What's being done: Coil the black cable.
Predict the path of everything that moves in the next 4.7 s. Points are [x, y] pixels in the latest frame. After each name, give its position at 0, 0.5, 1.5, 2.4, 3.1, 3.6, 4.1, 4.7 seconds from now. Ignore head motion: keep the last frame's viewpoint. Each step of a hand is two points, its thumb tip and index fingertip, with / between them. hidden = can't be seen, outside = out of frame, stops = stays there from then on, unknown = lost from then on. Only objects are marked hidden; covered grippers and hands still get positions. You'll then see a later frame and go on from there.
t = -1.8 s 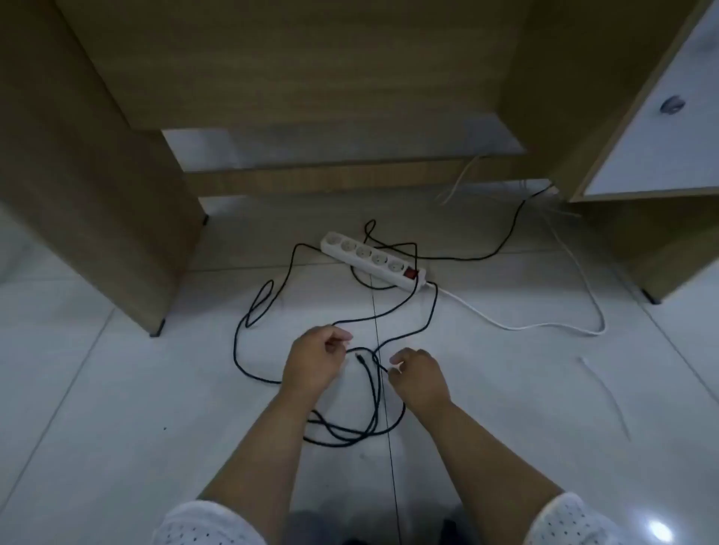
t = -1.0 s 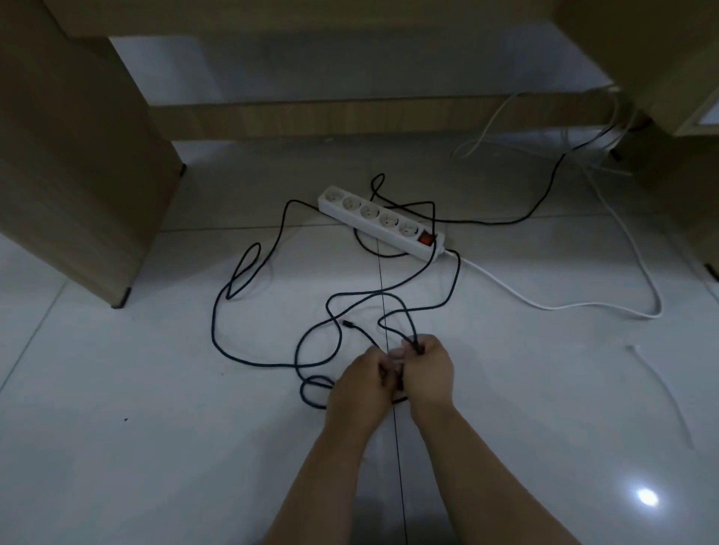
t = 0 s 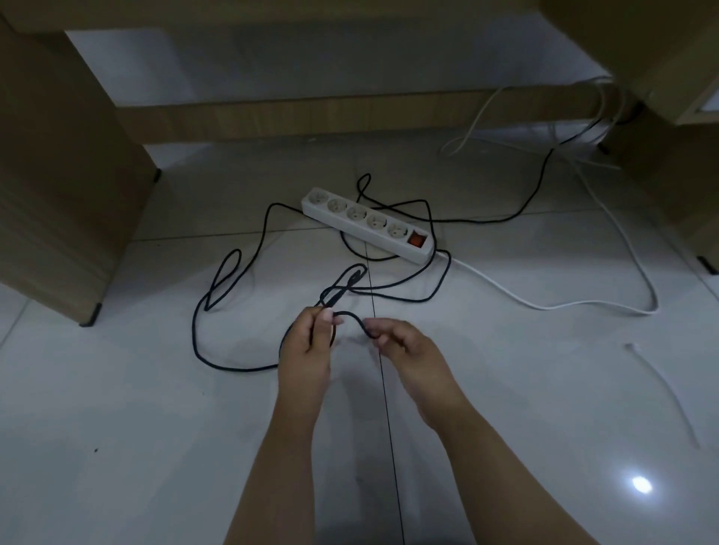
black cable: [335, 294] [355, 285] [390, 235] [331, 217] [297, 218] [319, 266] [317, 277] [338, 268]
white power strip: [368, 225] [368, 225] [368, 225] [409, 257] [439, 279] [425, 257] [425, 263] [425, 263]
left hand: [327, 311]/[342, 322] [356, 306]/[363, 304] [406, 245]/[406, 257] [333, 219]/[337, 231] [299, 231]/[303, 230] [350, 267]/[347, 263] [324, 293]/[322, 300] [322, 259]/[330, 288]
right hand: [380, 335]/[365, 322] [421, 294]/[409, 287] [426, 239]/[414, 236] [465, 301]/[472, 267] [480, 333]/[492, 309] [443, 297]/[445, 269] [405, 277]/[389, 292] [477, 225]/[450, 235]

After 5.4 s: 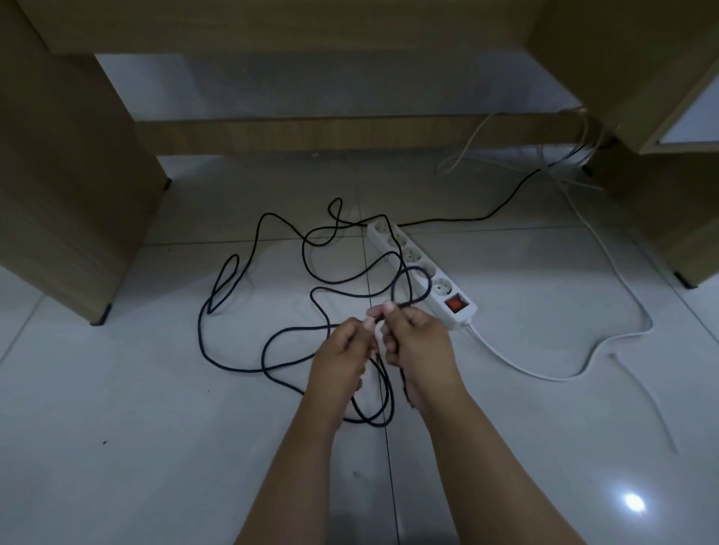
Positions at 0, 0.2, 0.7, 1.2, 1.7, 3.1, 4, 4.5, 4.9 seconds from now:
black cable: [357, 296] [360, 295] [369, 328] [358, 310] [351, 304] [351, 302] [336, 287] [321, 283] [311, 290]
left hand: [368, 319]/[373, 346] [393, 333]/[401, 356] [399, 346]/[395, 373] [329, 303]/[343, 316] [318, 296]/[323, 307] [324, 287]/[359, 287] [333, 299]/[346, 321] [321, 288]/[340, 310] [307, 294]/[324, 315]
right hand: [385, 305]/[367, 314] [395, 300]/[376, 316] [405, 294]/[389, 313] [381, 337]/[371, 350] [369, 317]/[361, 346] [346, 331]/[348, 358] [367, 296]/[371, 318] [350, 349]/[341, 353] [358, 313]/[388, 343]

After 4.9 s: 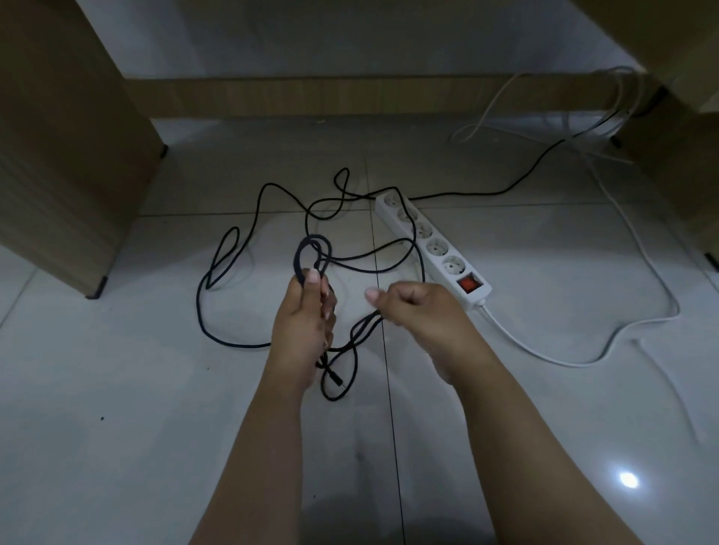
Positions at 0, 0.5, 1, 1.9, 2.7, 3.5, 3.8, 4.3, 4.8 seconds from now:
black cable: [315, 264] [386, 295] [393, 294] [323, 257] [373, 280] [369, 277] [373, 279] [400, 286] [400, 322]
left hand: [311, 269]/[329, 291] [387, 282]/[405, 309] [396, 300]/[398, 340] [324, 264]/[340, 291] [388, 291]/[391, 320] [380, 284]/[392, 315] [392, 291]/[396, 316] [398, 314]/[411, 327] [393, 316]/[389, 367]
right hand: [365, 290]/[397, 323] [390, 262]/[392, 279] [412, 261]/[401, 267] [383, 285]/[352, 323] [426, 263]/[420, 250] [398, 266]/[400, 277] [372, 262]/[371, 277] [377, 293]/[363, 303] [401, 275]/[395, 290]

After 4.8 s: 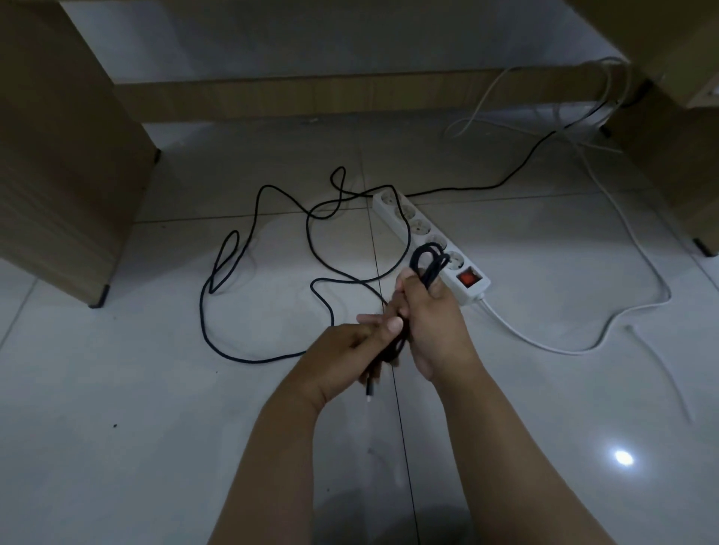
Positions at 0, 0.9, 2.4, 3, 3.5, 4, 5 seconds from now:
black cable: [404, 320] [423, 332] [450, 320] [389, 314] [422, 329] [429, 338] [394, 293]
left hand: [398, 315]/[396, 364] [369, 291]/[360, 294] [391, 336]/[375, 342] [368, 283]/[366, 301] [403, 320]/[388, 319] [411, 368]/[403, 364] [412, 295]/[402, 288]
right hand: [403, 274]/[398, 289] [396, 288]/[387, 316] [446, 262]/[436, 284] [359, 307]/[357, 330] [416, 273]/[404, 293] [420, 276]/[405, 288] [421, 277]/[396, 268]

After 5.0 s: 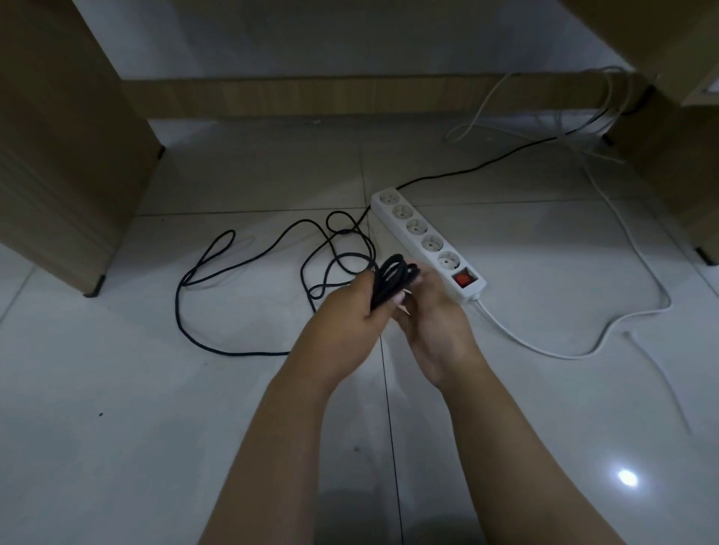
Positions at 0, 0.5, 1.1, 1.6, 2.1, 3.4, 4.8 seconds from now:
black cable: [385, 287] [314, 266] [312, 265] [270, 267] [334, 279] [347, 300] [432, 288]
left hand: [402, 288]/[394, 282] [328, 260]/[337, 280] [326, 251]/[345, 269] [280, 242]/[303, 273] [354, 267]/[366, 298] [392, 306]/[376, 293] [352, 342]/[360, 335]
right hand: [413, 271]/[389, 262] [440, 255]/[429, 270] [342, 315]/[347, 316] [367, 305]/[399, 321] [390, 258]/[386, 281] [357, 291]/[359, 297] [415, 260]/[416, 290]

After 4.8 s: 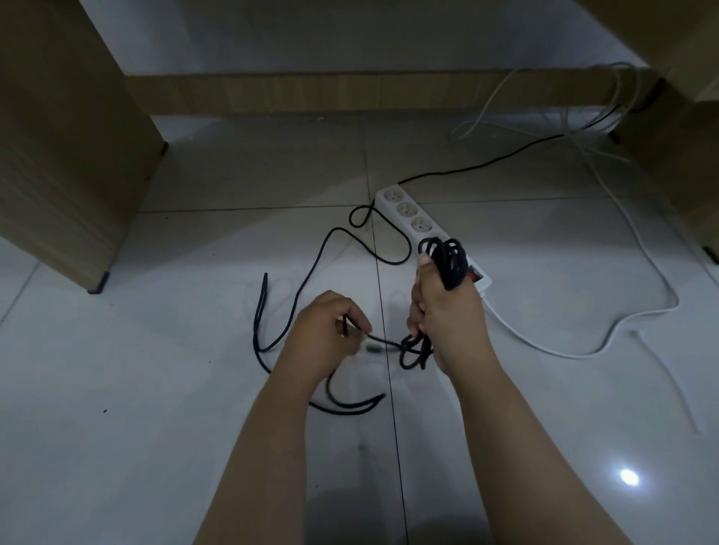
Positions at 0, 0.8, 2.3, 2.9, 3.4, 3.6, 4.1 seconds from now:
black cable: [438, 287] [401, 298] [428, 311] [437, 297] [394, 310] [415, 319] [427, 317]
left hand: [357, 340]/[365, 333] [364, 312]/[366, 277] [407, 318]/[388, 333] [336, 276]/[329, 310] [356, 275]/[359, 280] [377, 279]/[360, 277] [391, 339]/[387, 346]
right hand: [421, 258]/[422, 289] [380, 297]/[387, 298] [428, 261]/[419, 288] [414, 274]/[411, 301] [367, 295]/[359, 314] [402, 280]/[389, 290] [418, 269]/[409, 278]

